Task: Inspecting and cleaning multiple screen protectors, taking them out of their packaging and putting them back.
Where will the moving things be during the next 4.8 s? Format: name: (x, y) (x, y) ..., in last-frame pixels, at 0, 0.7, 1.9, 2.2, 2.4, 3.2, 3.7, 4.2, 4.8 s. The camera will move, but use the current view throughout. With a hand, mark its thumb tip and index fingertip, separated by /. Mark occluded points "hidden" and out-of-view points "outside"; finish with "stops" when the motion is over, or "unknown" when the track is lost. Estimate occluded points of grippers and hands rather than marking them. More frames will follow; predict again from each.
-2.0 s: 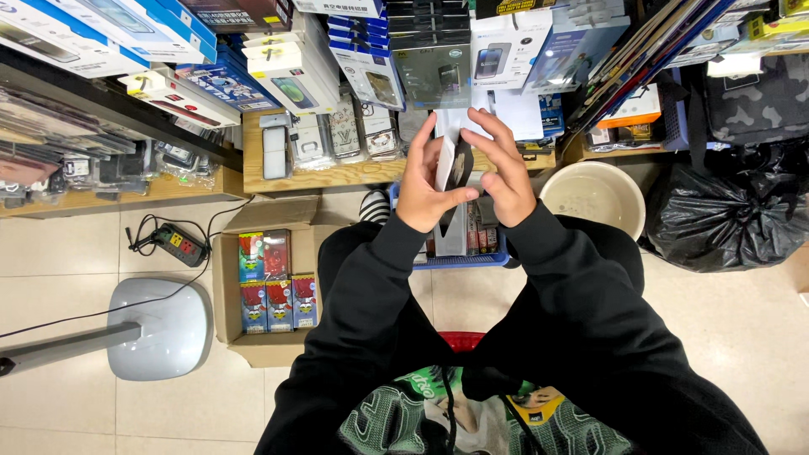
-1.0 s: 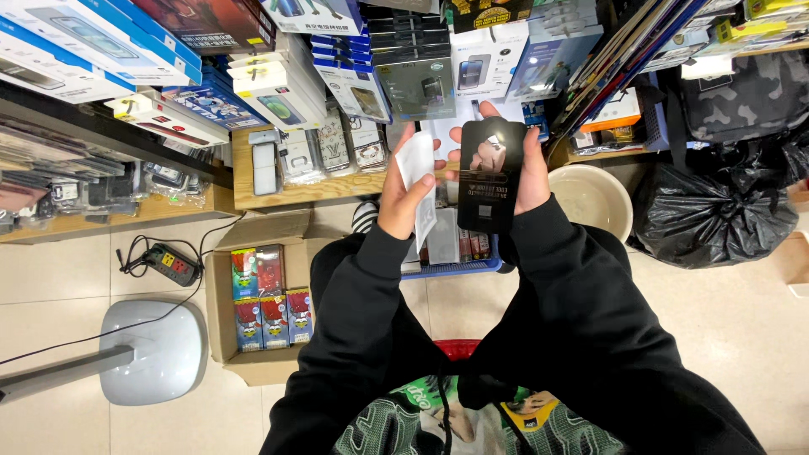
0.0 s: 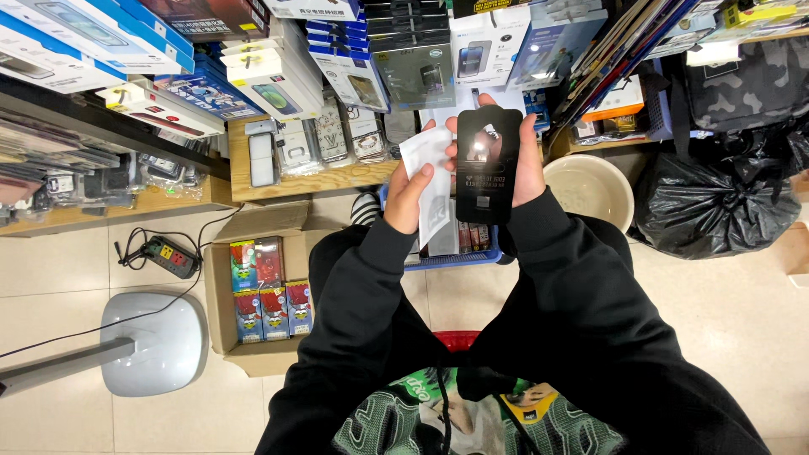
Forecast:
black glass screen protector with gorilla print: (487, 166) (488, 162) (460, 161) (449, 168) (445, 175) (469, 197) (471, 203) (476, 191) (547, 133)
white translucent protector sleeve: (430, 183) (430, 184) (452, 167) (438, 191) (447, 205) (466, 226) (464, 226) (468, 220) (451, 178)
left hand: (430, 163)/(432, 126) (433, 159)/(431, 132) (446, 164)/(456, 139) (440, 160)/(463, 152) (419, 156)/(475, 160) (437, 165)/(499, 194) (438, 174)/(500, 203) (445, 161)/(509, 189) (442, 170)/(428, 178)
right hand: (533, 113)/(478, 98) (535, 104)/(472, 96) (464, 147)/(475, 100) (481, 133)/(481, 99) (489, 132)/(470, 113) (511, 167)/(463, 124) (514, 178)/(465, 138) (524, 153)/(483, 103) (593, 101)/(558, 57)

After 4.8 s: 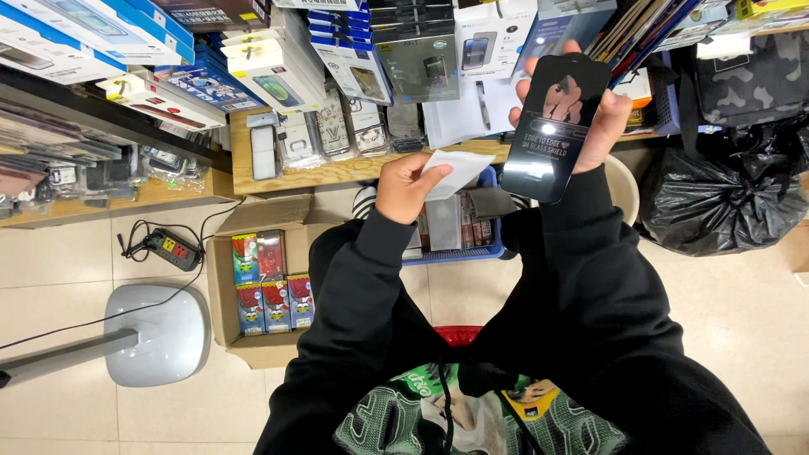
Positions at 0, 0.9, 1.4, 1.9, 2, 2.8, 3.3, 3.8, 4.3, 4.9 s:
black glass screen protector with gorilla print: (554, 128) (537, 134) (526, 126) (491, 133) (488, 133) hidden hidden hidden hidden hidden
white translucent protector sleeve: (455, 173) (471, 219) (483, 223) (475, 208) (475, 206) (457, 189) (445, 178) (441, 136) (448, 139) (443, 133)
left hand: (445, 165)/(432, 173) (477, 205)/(462, 206) (474, 181)/(487, 196) (454, 164)/(471, 165) (452, 163)/(469, 163) (432, 147)/(448, 157) (420, 142)/(432, 147) (405, 137)/(388, 124) (438, 145)/(399, 137) (404, 137)/(391, 134)
right hand: (602, 95)/(567, 49) (578, 102)/(542, 58) (569, 101)/(537, 59) (527, 122)/(499, 83) (522, 127)/(491, 91) (471, 158)/(457, 135) (446, 164)/(445, 143) (458, 142)/(469, 134) (450, 146)/(499, 129) (470, 130)/(487, 123)

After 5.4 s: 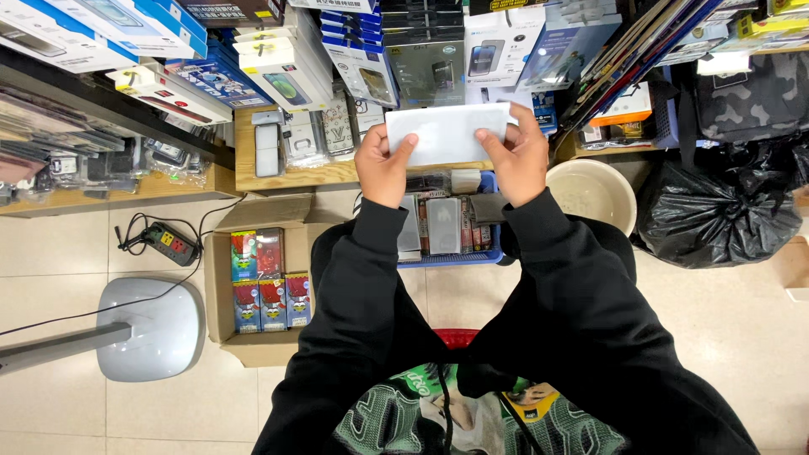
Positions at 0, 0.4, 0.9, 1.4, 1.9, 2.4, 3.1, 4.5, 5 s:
white translucent protector sleeve: (447, 134) (449, 132) (452, 140) (449, 140) (446, 137) (446, 136) (424, 132) (446, 150) (449, 148)
left hand: (410, 138)/(399, 132) (390, 131)/(400, 119) (444, 149)/(415, 142) (438, 144)/(408, 140) (418, 138)/(408, 132) (413, 139)/(405, 128) (412, 140)/(408, 120) (444, 154)/(439, 137) (438, 150)/(435, 132)
right hand: (479, 133)/(499, 109) (477, 133)/(481, 127) (462, 150)/(497, 135) (463, 144)/(496, 132) (483, 133)/(486, 125) (484, 132)/(484, 128) (431, 181)/(441, 140) (462, 164)/(464, 165) (456, 158)/(460, 158)

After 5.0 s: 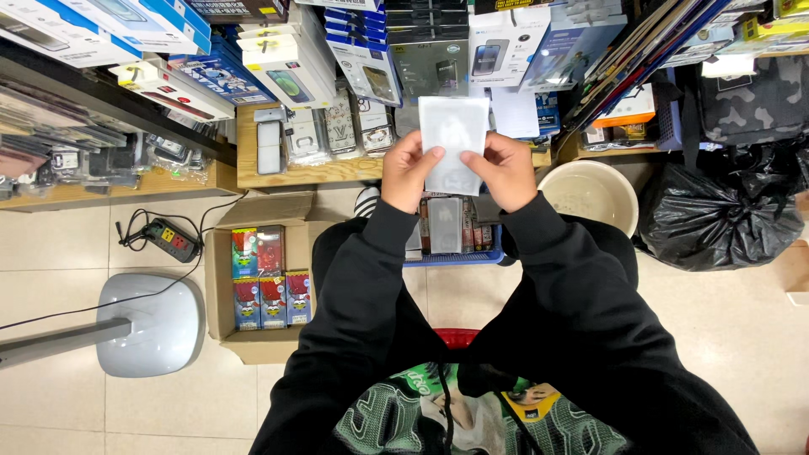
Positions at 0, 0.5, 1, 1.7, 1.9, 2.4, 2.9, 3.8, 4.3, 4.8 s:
white translucent protector sleeve: (453, 145) (458, 146) (456, 148) (461, 139) (451, 185) (447, 228) stops
white translucent protector sleeve: (413, 234) (413, 234) (413, 234) (413, 234) (413, 234) (413, 234) (413, 234) (404, 204) (413, 154) (414, 160)
left hand: (441, 148)/(438, 130) (450, 151)/(445, 139) (449, 152)/(442, 136) (387, 137)/(379, 122) (375, 135)/(368, 125) (386, 136)/(377, 124) (382, 143)/(373, 132) (359, 145)/(348, 127) (375, 132)/(420, 111) (368, 138)/(451, 136)
right hand: (459, 156)/(463, 155) (459, 148)/(464, 145) (466, 151)/(464, 149) (472, 143)/(484, 152) (461, 185)/(467, 189) (457, 234)/(460, 239) (409, 228)/(431, 221) (423, 209)/(426, 206) (444, 179)/(439, 179) (435, 189)/(433, 198)

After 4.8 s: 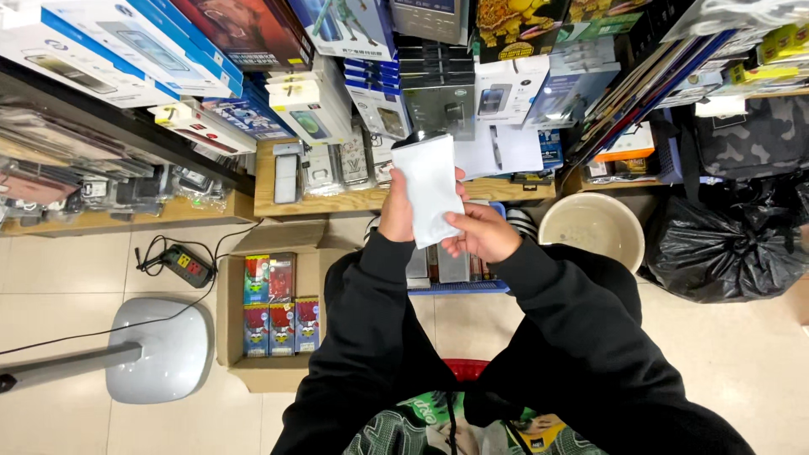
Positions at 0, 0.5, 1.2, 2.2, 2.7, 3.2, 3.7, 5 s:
black glass screen protector with gorilla print: (422, 136) (429, 145) (511, 189) (514, 179) (514, 179) (540, 160) (498, 196) (431, 188)
white translucent protector sleeve: (429, 191) (435, 203) (497, 253) (495, 254) (496, 252) (499, 261) (485, 259) (433, 205)
left hand: (387, 171)/(463, 169) (395, 176)/(464, 180) (459, 202)/(534, 242) (470, 210)/(534, 237) (472, 208)/(535, 236) (484, 229)/(534, 236) (464, 200)/(524, 211) (403, 166)/(440, 155)
right hand: (447, 217)/(445, 226) (471, 216)/(463, 207) (555, 186)/(495, 143) (558, 161)/(511, 120) (560, 163)/(504, 124) (596, 124)/(554, 92) (547, 142)/(507, 125) (442, 242)/(422, 198)

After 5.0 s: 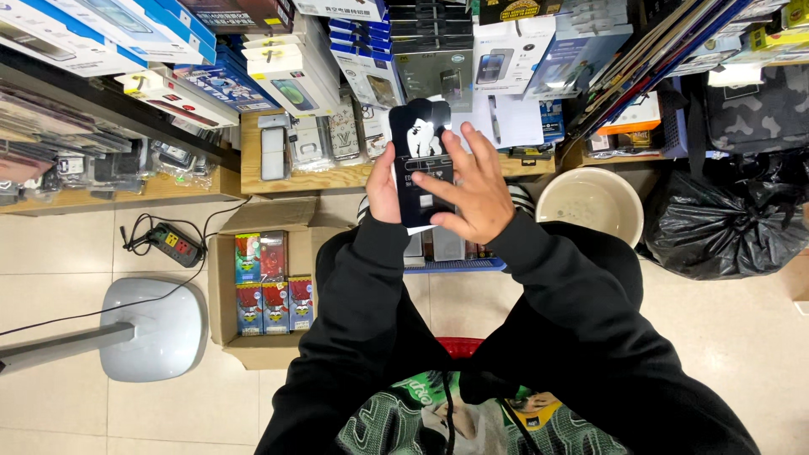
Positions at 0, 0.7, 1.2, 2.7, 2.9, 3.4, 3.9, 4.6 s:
black glass screen protector with gorilla print: (422, 164) (437, 176) (441, 179) (413, 159) (424, 167) (456, 193) (443, 181) (425, 164)
white translucent protector sleeve: (425, 183) (430, 182) (435, 180) (417, 166) (426, 175) (449, 196) (443, 187) (443, 166)
left hand: (391, 140)/(431, 128) (399, 149)/(443, 143) (418, 154)/(460, 149) (381, 131)/(434, 126) (388, 133)/(450, 136) (428, 168)/(449, 152) (414, 152)/(463, 147) (407, 134)/(431, 120)
right hand: (433, 224)/(412, 177) (445, 220)/(421, 175) (469, 194)/(467, 128) (423, 262)/(393, 218) (421, 251)/(394, 208) (459, 204)/(439, 151) (471, 180)/(470, 117) (463, 224)/(443, 160)

